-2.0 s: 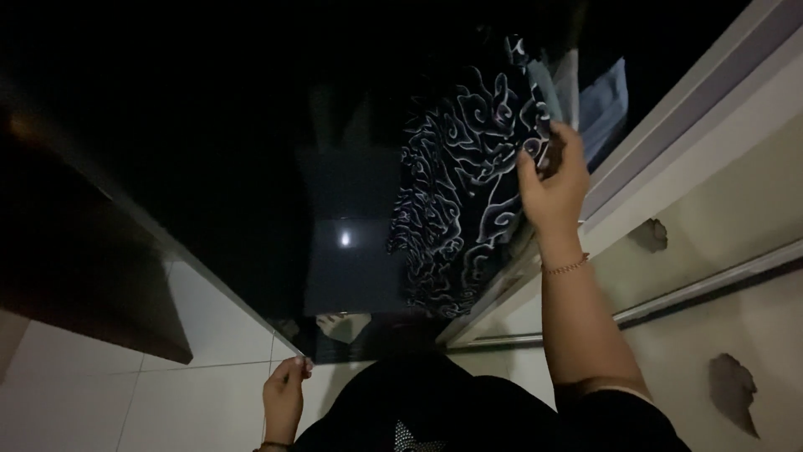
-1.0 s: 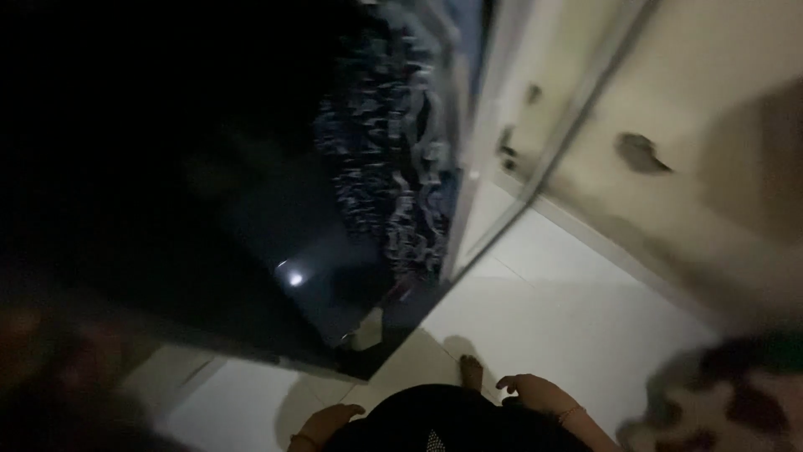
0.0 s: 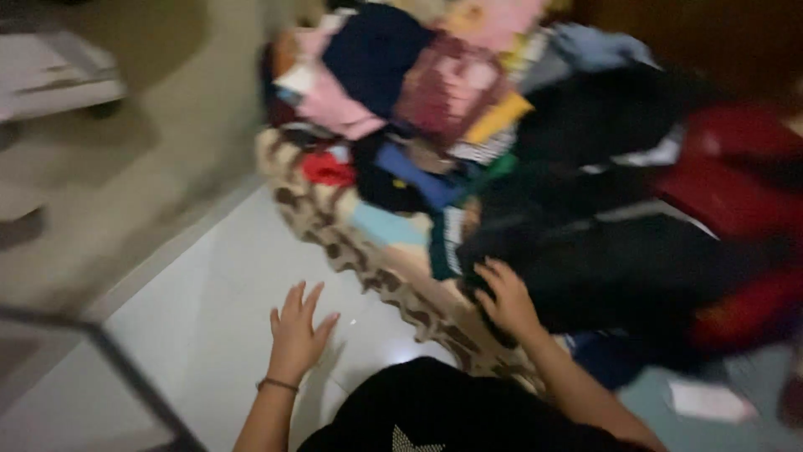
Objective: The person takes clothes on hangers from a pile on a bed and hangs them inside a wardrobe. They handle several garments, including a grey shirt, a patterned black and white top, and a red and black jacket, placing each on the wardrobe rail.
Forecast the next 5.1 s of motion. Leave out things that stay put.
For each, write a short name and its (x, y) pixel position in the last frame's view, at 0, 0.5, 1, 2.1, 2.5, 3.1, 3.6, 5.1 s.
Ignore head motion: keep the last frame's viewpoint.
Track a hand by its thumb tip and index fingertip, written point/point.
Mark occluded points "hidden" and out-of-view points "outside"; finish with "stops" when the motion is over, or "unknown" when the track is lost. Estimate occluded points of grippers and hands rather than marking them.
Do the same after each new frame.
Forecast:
red and black jacket: (640, 213) (640, 213) (640, 213) (632, 200) (653, 199) (643, 203) (601, 194) (442, 171)
brown and yellow patterned shirt: hidden hidden hidden hidden hidden outside (720, 187) (599, 202)
left hand: (336, 317)/(321, 287) (522, 269)/(529, 233) (539, 242)/(554, 210) (542, 241)/(539, 220) (602, 244)/(596, 224) (711, 194)/(708, 154) (680, 155)/(675, 136) (532, 226)/(497, 184)
right hand: (479, 294)/(476, 267) (663, 299)/(689, 277) (707, 303)/(747, 293) outside outside (754, 244)/(767, 211) (678, 280)/(661, 273) (602, 374)/(594, 356)

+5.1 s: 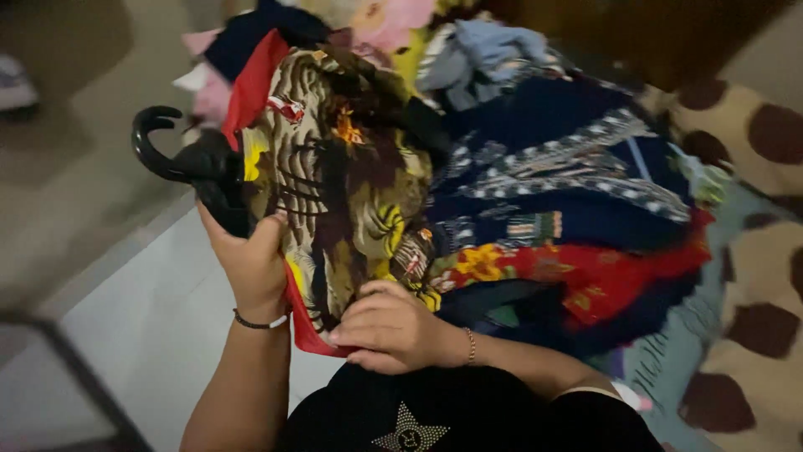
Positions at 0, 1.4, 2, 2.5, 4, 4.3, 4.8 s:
red and black jacket: (245, 163) outside outside outside outside outside outside
brown and yellow patterned shirt: (345, 188) outside outside outside outside outside outside
left hand: (273, 212)/(226, 171) outside outside outside outside outside unknown
right hand: (347, 360)/(333, 341) outside outside/(65, 444) outside/(39, 436) outside outside outside

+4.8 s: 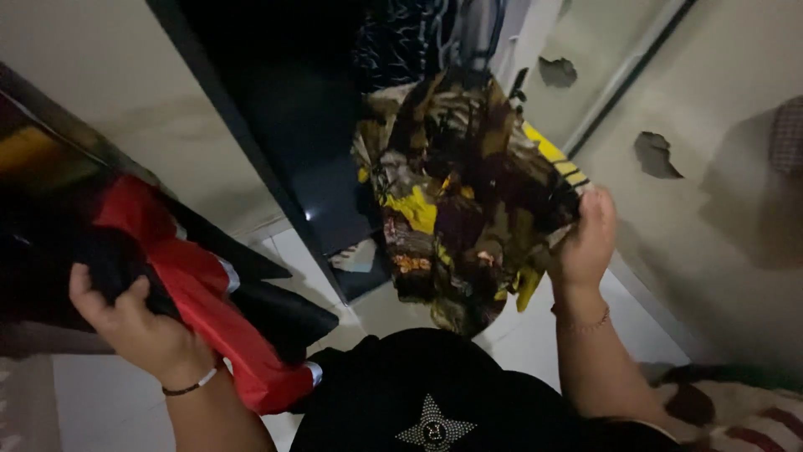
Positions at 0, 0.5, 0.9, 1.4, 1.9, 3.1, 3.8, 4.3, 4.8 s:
red and black jacket: (201, 295) (157, 290) (144, 307) (155, 297) (160, 283) (136, 300) (163, 250) (201, 207) (240, 181)
brown and yellow patterned shirt: (464, 195) (378, 79) (388, 39) (388, 13) (393, 20) (395, 43) (362, 47) stops
left hand: (136, 287)/(91, 263) (96, 302)/(49, 282) (91, 316)/(39, 310) (112, 305)/(63, 298) (120, 297)/(74, 298) (85, 314)/(30, 314) (76, 233)/outside (164, 184)/(68, 181) (261, 156)/(185, 140)
right hand: (593, 196)/(572, 212) (512, 66)/(491, 69) outside outside outside outside (414, 153)/(411, 132) (328, 254)/(319, 216) (352, 227)/(344, 212)

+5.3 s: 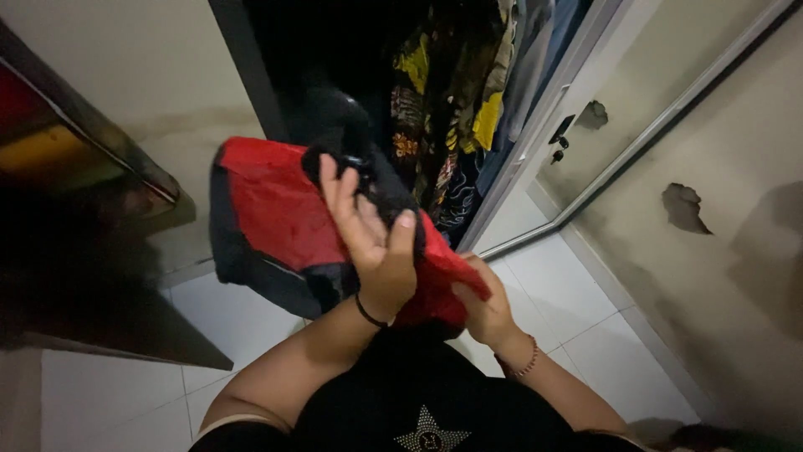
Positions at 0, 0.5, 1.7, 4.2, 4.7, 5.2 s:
red and black jacket: (345, 232) (414, 227) (456, 127) (447, 111) (447, 111) hidden
left hand: (408, 212)/(348, 171) (485, 284)/(481, 203) (312, 359)/(305, 352) unknown
right hand: (450, 279)/(442, 279) (530, 272)/(529, 273) (544, 84)/(541, 86) (498, 340)/(496, 333) (519, 406)/(517, 388) outside

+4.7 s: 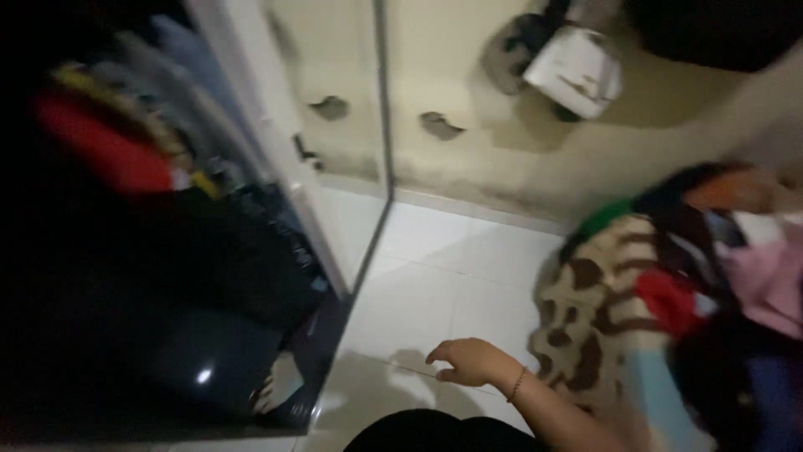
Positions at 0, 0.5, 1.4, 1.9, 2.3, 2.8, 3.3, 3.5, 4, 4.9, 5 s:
right hand: (438, 376)/(429, 363) outside outside outside outside unknown

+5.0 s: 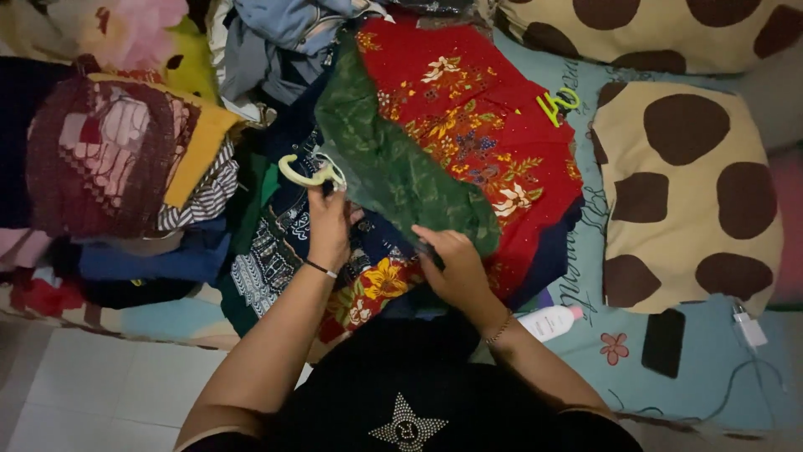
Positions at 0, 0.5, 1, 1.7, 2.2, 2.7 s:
navy top with white patterned trim: (314, 213) (344, 210) (302, 202) (190, 254) (137, 308) (110, 399)
green patterned shirt: (395, 163) (407, 147) (453, 150) (438, 148) (425, 154) (394, 172)
left hand: (343, 185)/(323, 170) (323, 181)/(315, 171) (234, 197)/(212, 183) (65, 298)/(30, 274) outside outside
right hand: (421, 254)/(412, 228) (484, 199)/(488, 194) (577, 179)/(586, 181) (565, 153)/(566, 140) (562, 155)/(553, 142) (564, 152)/(575, 118)

